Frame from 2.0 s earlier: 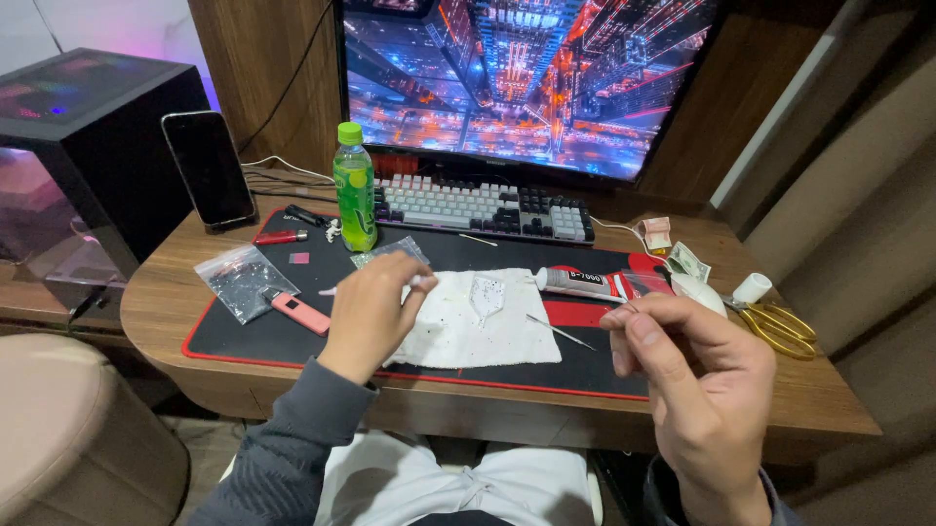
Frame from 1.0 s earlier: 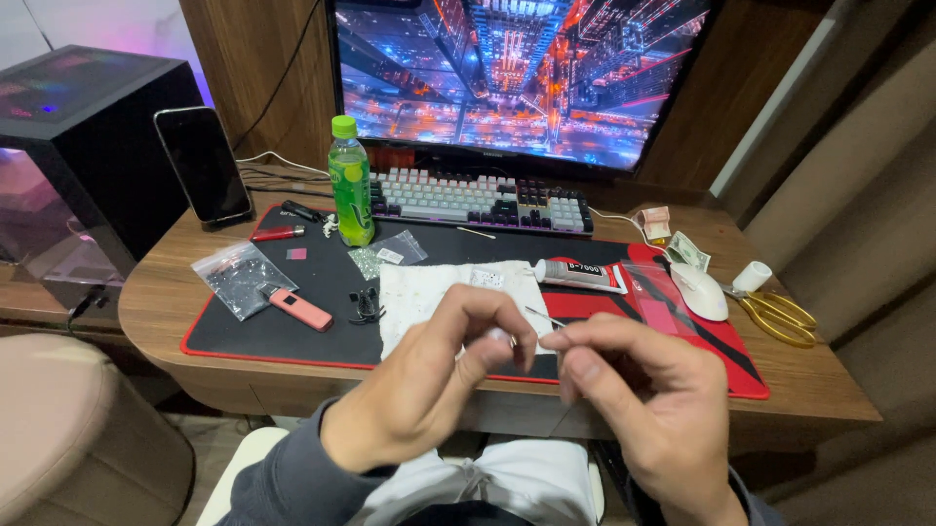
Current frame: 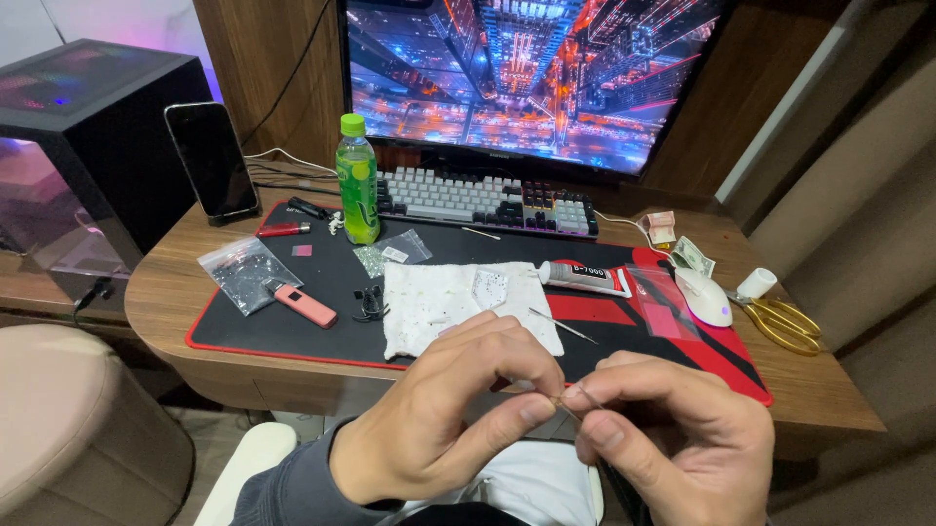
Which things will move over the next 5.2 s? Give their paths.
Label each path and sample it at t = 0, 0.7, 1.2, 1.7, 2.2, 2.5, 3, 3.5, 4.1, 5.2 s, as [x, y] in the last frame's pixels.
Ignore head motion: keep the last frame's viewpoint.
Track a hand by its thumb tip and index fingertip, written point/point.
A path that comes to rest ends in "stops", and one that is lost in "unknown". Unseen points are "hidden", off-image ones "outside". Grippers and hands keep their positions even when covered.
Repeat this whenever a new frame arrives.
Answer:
white picker pen with pink end: hidden [385, 261] [534, 269] [580, 268] [565, 282] [595, 273] [696, 395] [674, 436] [660, 430] [646, 435]
small pink wax square: [301, 250] [301, 250] [301, 250] [303, 251] [304, 252] [391, 228] [535, 293] [523, 307] [506, 314] [508, 320]
dark metal tweezers: [573, 415] hidden hidden hidden hidden hidden hidden hidden hidden [588, 315]
left hand: [540, 401]/[553, 392] [377, 214]/[376, 205] [479, 269]/[476, 264] [300, 250]/[309, 244] [301, 257]/[300, 249] [391, 231]/[393, 222] [528, 298]/[543, 299] [528, 318]/[543, 331] [526, 323]/[536, 338] [532, 333]/[541, 340]
right hand: [587, 419]/[575, 400] [580, 312]/[586, 304] [565, 268]/[542, 255] [558, 264]/[542, 258] [533, 284]/[526, 274] [532, 268]/[537, 256] [603, 338]/[603, 317] [586, 370]/[592, 344] [579, 373]/[591, 352] [574, 376]/[582, 354]

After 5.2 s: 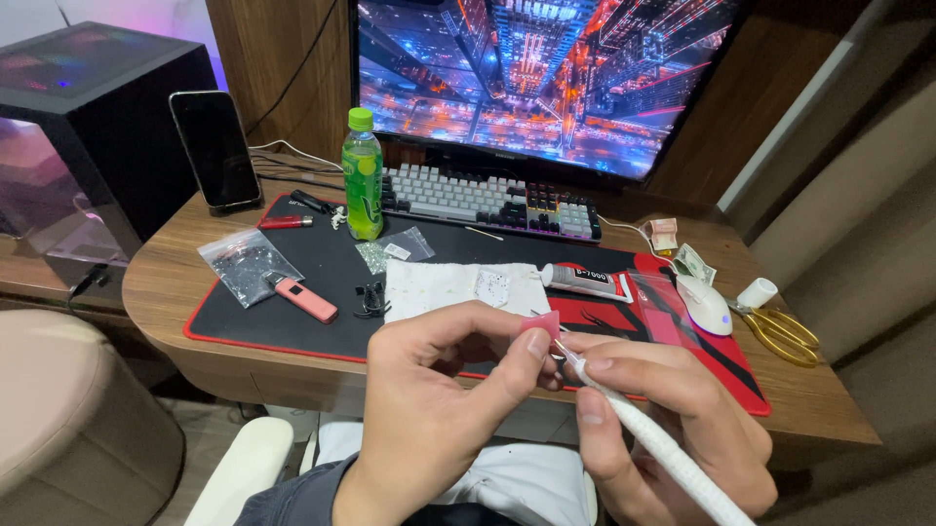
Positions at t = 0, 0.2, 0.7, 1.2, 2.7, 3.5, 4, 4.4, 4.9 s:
white picker pen with pink end: [661, 447] [661, 447] [659, 448] [659, 448] [663, 448] [664, 435] [675, 421] [651, 316] [616, 308]
right hand: [587, 384]/[596, 361] [586, 383]/[593, 362] [582, 381]/[592, 363] [582, 381]/[588, 360] [573, 371]/[577, 352] [567, 365]/[572, 351] [566, 351]/[572, 337] [608, 314]/[574, 323] [595, 301]/[562, 320]

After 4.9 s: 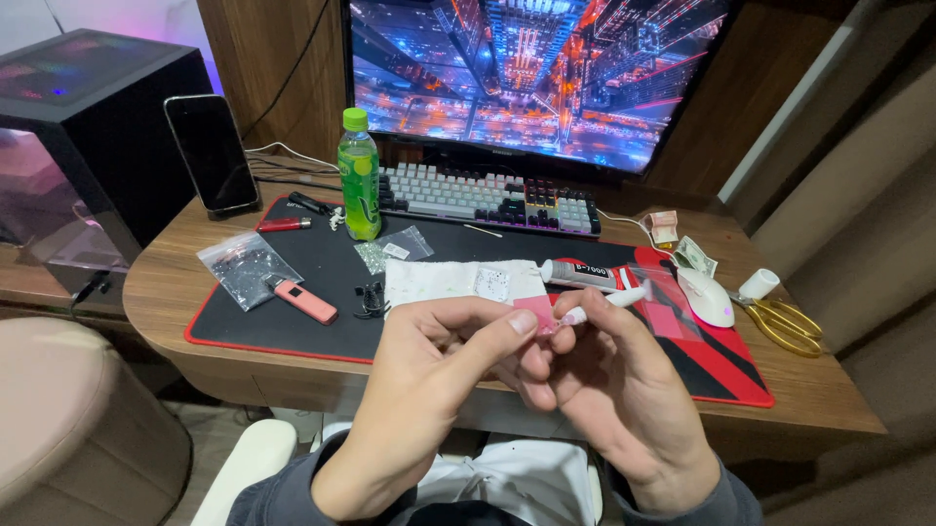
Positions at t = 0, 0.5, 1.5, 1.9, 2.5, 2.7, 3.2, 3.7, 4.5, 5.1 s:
white picker pen with pink end: [611, 301] [607, 299] [658, 270] [669, 265] [708, 294] [760, 336] [752, 352] [739, 283] [615, 275] [572, 273]
small pink wax square: [532, 313] [516, 292] hidden hidden [328, 258] stops
black rhinestone hair claw clip: [370, 300] [370, 300] [370, 300] [370, 300] [545, 285] [614, 334] [590, 360] [573, 352] [596, 389] [525, 318]
left hand: [534, 320]/[554, 345] [515, 299]/[533, 319] [336, 255]/[298, 242] [379, 313]/[367, 265] [534, 316]/[530, 251] [593, 370]/[580, 284] [594, 405]/[580, 305] [574, 408]/[556, 309] [580, 435]/[593, 346] [525, 365]/[512, 284]
right hand: [590, 294]/[558, 314] [592, 286]/[582, 322] [635, 252]/[626, 280] [648, 248]/[629, 265] [644, 277]/[619, 283] [681, 322]/[636, 322] [689, 348]/[650, 346] [696, 260]/[674, 257] [570, 266]/[566, 262] [530, 284]/[526, 289]

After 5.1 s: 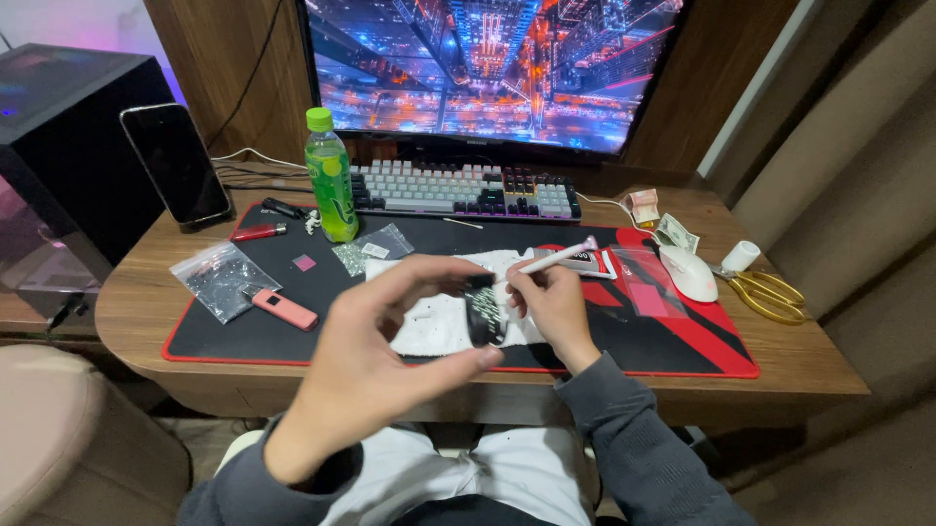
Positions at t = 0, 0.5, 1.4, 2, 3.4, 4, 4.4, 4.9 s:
white picker pen with pink end: [551, 259] [518, 234] [515, 241] [513, 242] [646, 276] [640, 281] stops
black rhinestone hair claw clip: [484, 311] [413, 269] [431, 276] [435, 279] [499, 337] stops
left hand: [495, 357]/[478, 276] [426, 311]/[398, 232] [443, 320]/[420, 241] [447, 323]/[424, 244] [514, 381]/[494, 302] stops
right hand: [510, 272]/[507, 278] [490, 250]/[490, 257] [489, 262]/[490, 271] [487, 262]/[490, 272] [537, 290]/[537, 297] [525, 292]/[531, 300] stops

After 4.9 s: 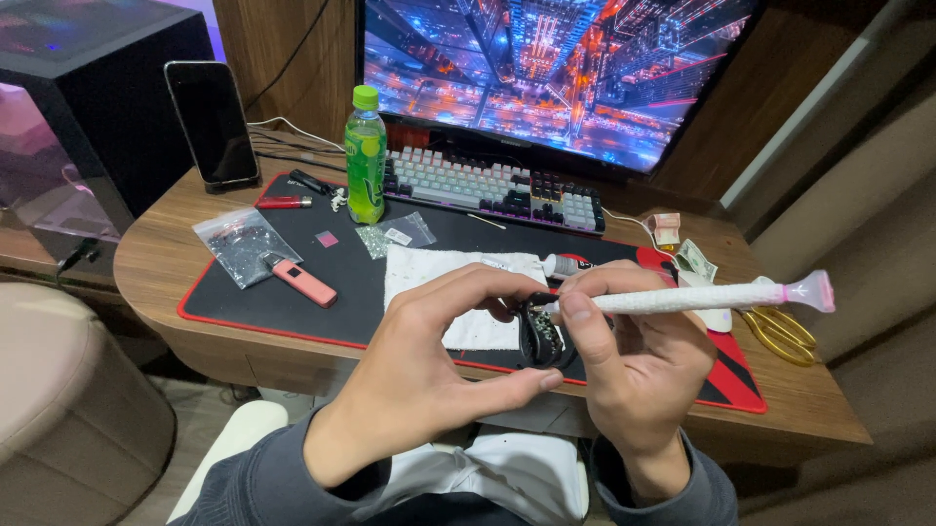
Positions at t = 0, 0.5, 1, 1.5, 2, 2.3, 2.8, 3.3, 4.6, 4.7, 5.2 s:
white picker pen with pink end: [687, 298] [708, 273] [720, 274] [717, 302] [551, 306] [533, 312] hidden hidden hidden hidden hidden
black rhinestone hair claw clip: [543, 332] [543, 330] [547, 333] [549, 335] [391, 192] [389, 198] [506, 320] [523, 368] [543, 383] stops
dark metal tweezers: hidden hidden hidden hidden hidden hidden hidden [738, 371] [714, 445] [714, 452] [683, 464]
left hand: [555, 380]/[543, 296] [553, 375]/[540, 291] [552, 384]/[543, 299] [557, 384]/[548, 297] [390, 237]/[386, 151] [370, 237]/[397, 160] [462, 321]/[541, 297] [493, 389]/[558, 333] [528, 416]/[571, 343] [530, 419]/[573, 345] [533, 431]/[573, 344]
right hand: [573, 292]/[575, 303] [612, 274]/[601, 285] [632, 280]/[616, 289] [602, 293]/[593, 310] [555, 289]/[541, 280] [604, 295]/[599, 295] [645, 256]/[656, 228] [695, 381]/[719, 349] [671, 436]/[656, 397] [669, 440]/[655, 406] [647, 446]/[646, 414]

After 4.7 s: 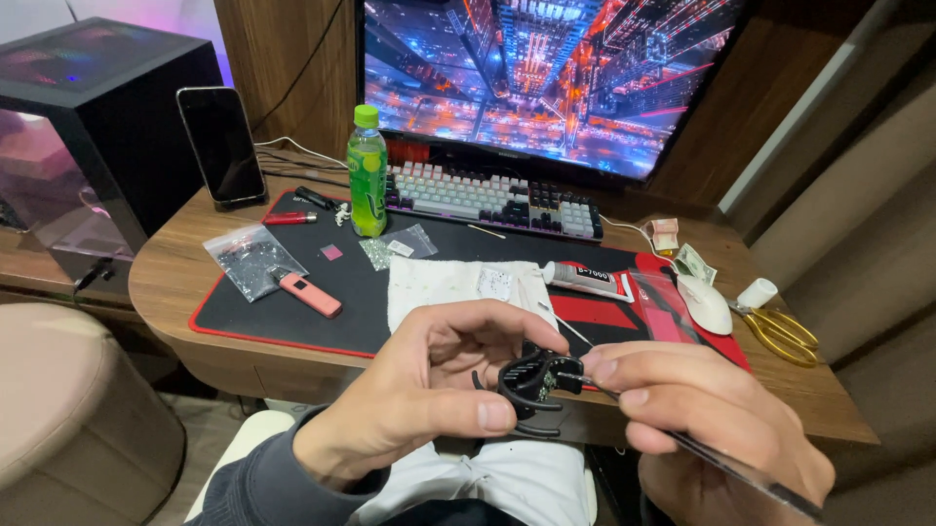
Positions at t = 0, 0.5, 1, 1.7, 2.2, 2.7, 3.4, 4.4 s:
dark metal tweezers: [687, 443] [659, 455] [651, 462] [644, 451] [650, 458] [645, 460] [644, 459] [625, 454]
left hand: [515, 416]/[559, 347] [518, 427]/[558, 346] [521, 428]/[556, 343] [531, 434]/[551, 337] [527, 437]/[553, 339] [527, 437]/[551, 340] [527, 435]/[550, 340] [504, 418]/[549, 339]
right hand: [645, 432]/[634, 402] [625, 438]/[624, 409] [622, 449]/[625, 419] [612, 435]/[620, 400] [621, 442]/[621, 409] [610, 440]/[614, 408] [612, 438]/[616, 407] [597, 440]/[603, 402]

